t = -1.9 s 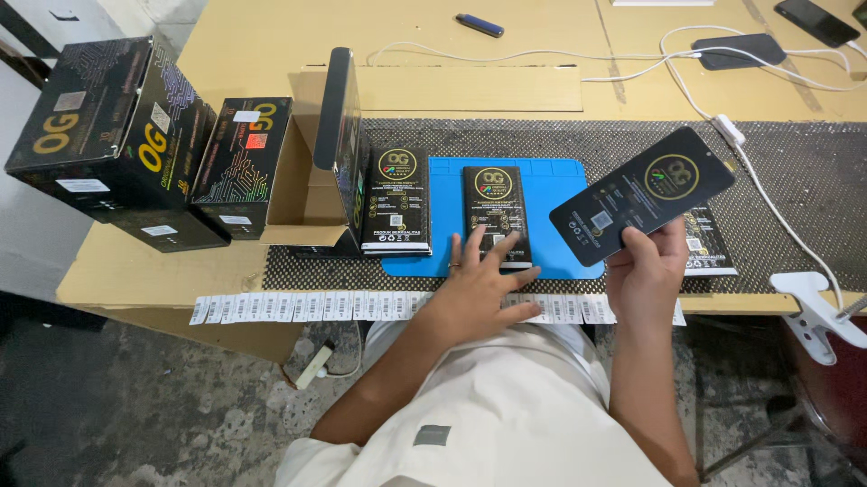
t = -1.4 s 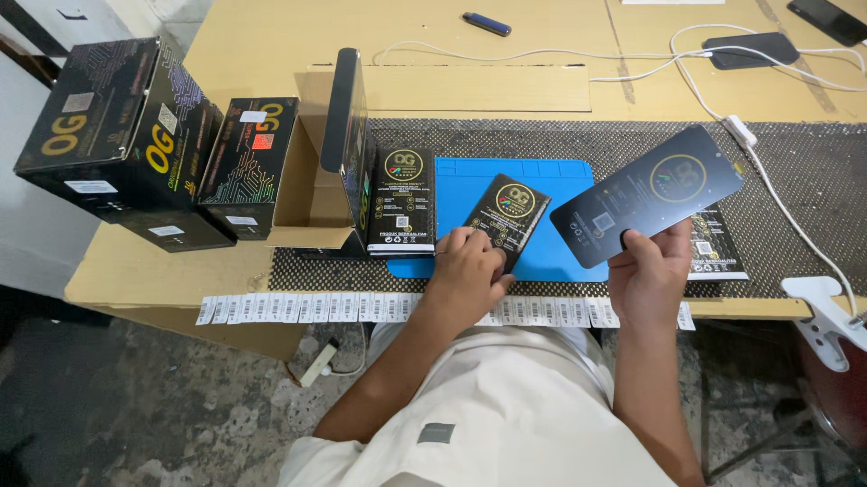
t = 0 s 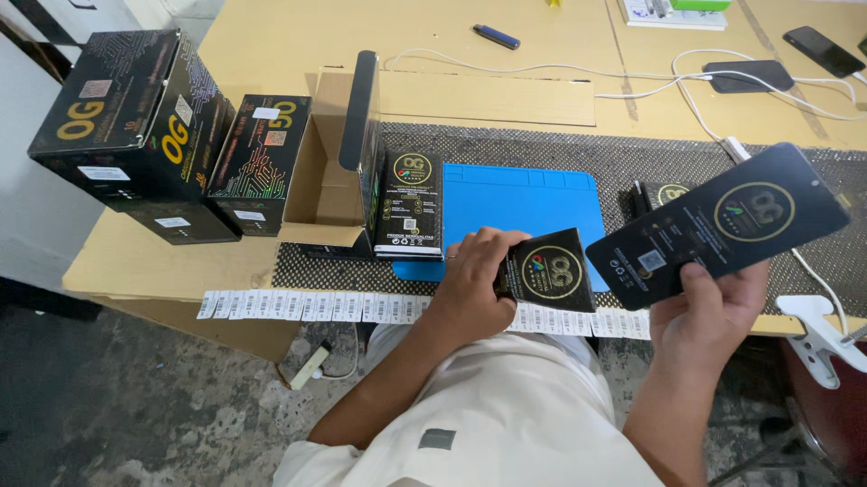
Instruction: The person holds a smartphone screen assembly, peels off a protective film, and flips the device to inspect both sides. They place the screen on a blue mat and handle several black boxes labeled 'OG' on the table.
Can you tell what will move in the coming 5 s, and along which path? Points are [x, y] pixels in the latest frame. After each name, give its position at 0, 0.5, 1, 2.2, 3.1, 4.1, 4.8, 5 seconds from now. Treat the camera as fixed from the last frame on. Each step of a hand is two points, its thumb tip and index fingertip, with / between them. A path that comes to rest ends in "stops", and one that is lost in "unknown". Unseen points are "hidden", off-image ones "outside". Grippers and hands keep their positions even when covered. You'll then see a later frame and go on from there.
phone screen assembly: [718, 227] [694, 209] [618, 228] hidden hidden hidden hidden hidden
black OG packaging sleeve: [539, 271] [548, 267] [541, 258] [760, 212] [708, 215] [660, 220] stops
black OG packaging sleeve: [410, 202] [410, 202] [410, 202] [410, 202] [418, 213] [473, 226] [550, 254] [547, 258]
left hand: [509, 301]/[529, 250] [534, 313]/[535, 232] [548, 311]/[526, 219] [471, 261]/[465, 220] [415, 274]/[438, 237] [444, 278]/[467, 262] [515, 315]/[510, 268] [501, 300]/[494, 258]
right hand: [692, 272]/[734, 230] [665, 252]/[715, 216] [624, 263]/[615, 233] [770, 289]/[776, 249] [696, 285]/[730, 251] [739, 321]/[730, 299] [628, 269]/[645, 263] [628, 270]/[629, 266]

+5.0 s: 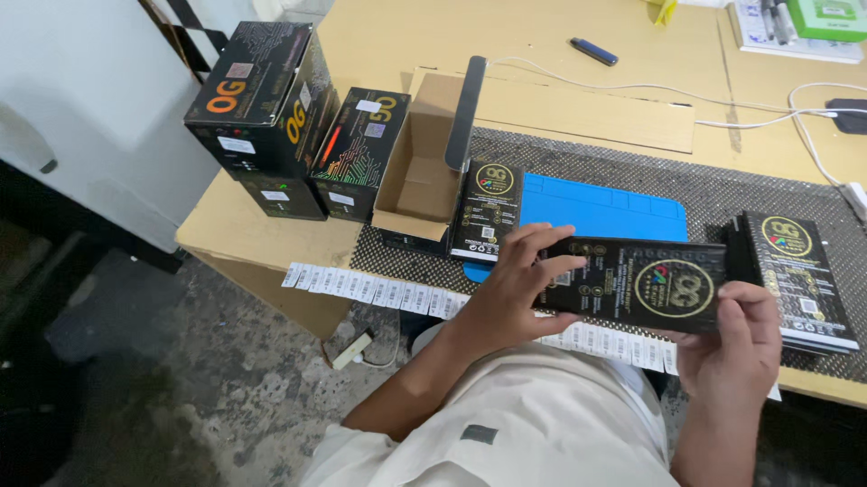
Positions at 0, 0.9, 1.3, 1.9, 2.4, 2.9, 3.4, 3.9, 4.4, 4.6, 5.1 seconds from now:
black OG packaging sleeve: [634, 283] [580, 241] [578, 214] [580, 220] [620, 247] stops
phone screen assembly: hidden [797, 296] [781, 298] [719, 310] [684, 278] [554, 196] [573, 205] [575, 203] [578, 182] [575, 161] [564, 163]
left hand: [579, 318]/[584, 274] [562, 299]/[532, 254] [569, 305]/[573, 260] [609, 351]/[607, 282] [602, 314]/[660, 299] [534, 310]/[555, 234] [555, 313]/[575, 235] [551, 324]/[582, 234] [562, 266]/[584, 218] [560, 248]/[580, 199] [558, 240]/[584, 191]
right hand: [724, 310]/[725, 306] [844, 345]/[825, 336] [835, 350]/[817, 336] [786, 329]/[776, 329] [723, 235]/[721, 269] [610, 318]/[578, 325] [566, 311]/[564, 346] [579, 309]/[580, 351] [557, 316]/[554, 316] [555, 323]/[552, 312] [581, 377]/[580, 367]

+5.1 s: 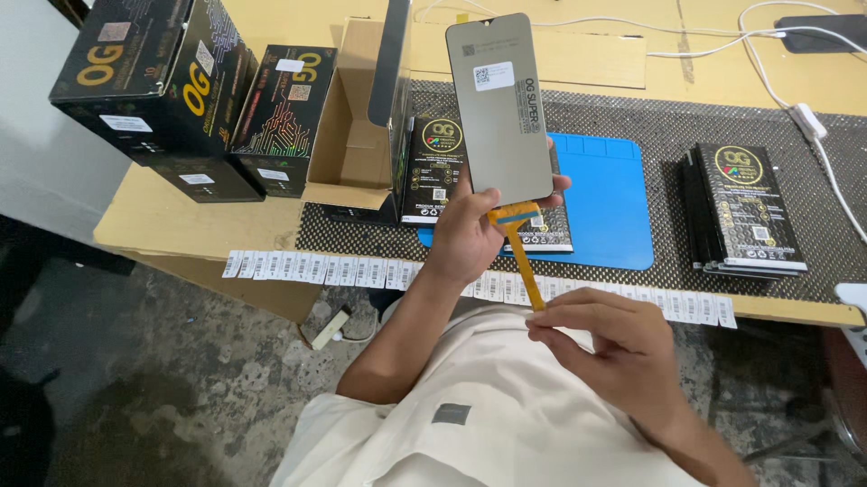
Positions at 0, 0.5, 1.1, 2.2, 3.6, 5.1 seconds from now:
phone screen assembly: [500, 111] [542, 175] [552, 185] [543, 180] [544, 188] [571, 248]
left hand: [503, 196]/[527, 140] [511, 258]/[527, 223] [530, 296]/[532, 215] [522, 271]/[529, 216] [548, 272]/[550, 219] [553, 324]/[586, 263]
right hand: [537, 336]/[535, 326] [541, 309]/[551, 287] [545, 295]/[546, 295] [555, 279]/[545, 264] [548, 294]/[563, 255] [612, 224]/[572, 161]

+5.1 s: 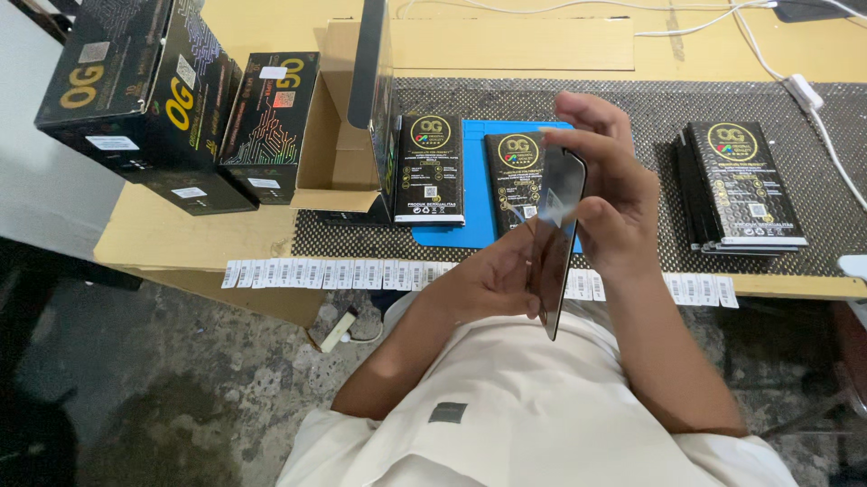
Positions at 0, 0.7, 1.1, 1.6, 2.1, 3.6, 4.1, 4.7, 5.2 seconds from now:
phone screen assembly: [557, 237] [530, 163] [550, 172] [549, 178] [541, 183] [576, 184] [547, 155] [588, 158] [549, 113]
printed clear protective film: hidden hidden hidden hidden hidden hidden [547, 155] [591, 158] [515, 231]
left hand: [544, 314]/[574, 250] [525, 239]/[496, 155] [550, 272]/[545, 184] [561, 274]/[576, 251] [567, 289]/[569, 280] [521, 264]/[543, 249] [484, 215]/[484, 197] [549, 251]/[549, 229] [517, 225]/[508, 208]
right hand: [592, 210]/[552, 149] [573, 188]/[571, 145] [549, 193]/[548, 144] [556, 203]/[529, 156] [548, 223]/[524, 156] [568, 205]/[572, 165] [644, 170]/[634, 138] [659, 128]/[659, 150] [546, 288]/[549, 287]

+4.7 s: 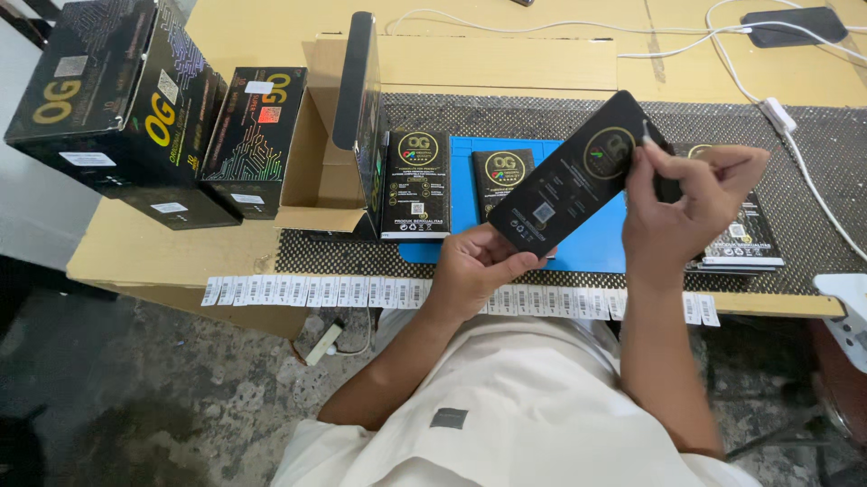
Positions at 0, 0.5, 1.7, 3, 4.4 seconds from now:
phone screen assembly: [576, 176] [537, 130] [545, 223] [554, 230] [525, 224]
printed clear protective film: [578, 176] [503, 247] [559, 307] [555, 305] [505, 240]
left hand: [537, 268]/[537, 245] [506, 241]/[496, 223] [473, 275]/[462, 189] [469, 275]/[466, 203] [458, 261]/[451, 189]
right hand: [645, 148]/[646, 169] [534, 305]/[537, 304] [647, 311]/[646, 311] [651, 314]/[647, 311] [609, 276]/[630, 219]

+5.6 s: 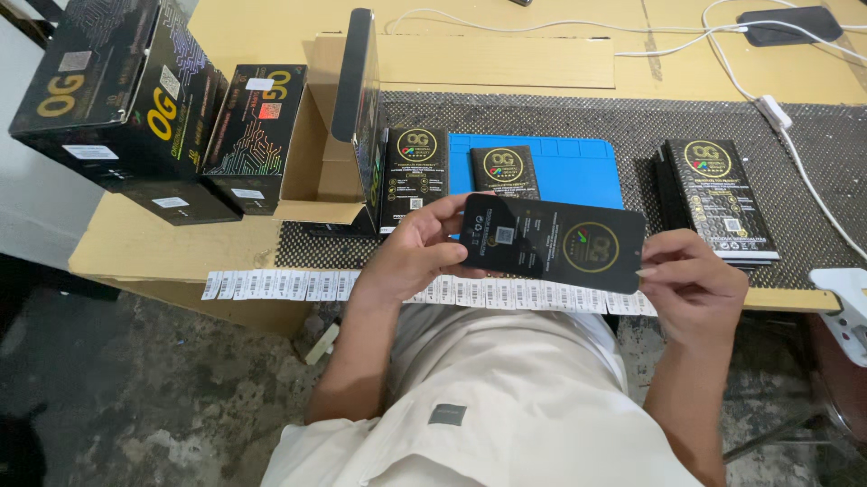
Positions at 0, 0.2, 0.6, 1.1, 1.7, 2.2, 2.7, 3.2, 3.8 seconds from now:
phone screen assembly: [551, 242] [555, 247] [560, 253] [557, 253] [552, 260] [564, 256] [562, 268] [528, 202] [557, 184]
printed clear protective film: [554, 243] [557, 247] [561, 253] [558, 253] [555, 256] [567, 244] [570, 244] [528, 202] [557, 184]
left hand: [468, 259]/[486, 205] [471, 261]/[489, 213] [477, 259]/[493, 221] [477, 250]/[492, 219] [483, 234]/[489, 239] [497, 241]/[503, 244] [499, 248]/[500, 256] [470, 224]/[465, 220] [511, 249]/[499, 232]
right hand: [640, 290]/[651, 281] [648, 293]/[654, 285] [661, 296]/[662, 265] [645, 296]/[650, 296] [639, 277]/[635, 274] [662, 232]/[660, 235] [675, 231]/[673, 236] [704, 265]/[706, 269] [586, 256]/[581, 180]

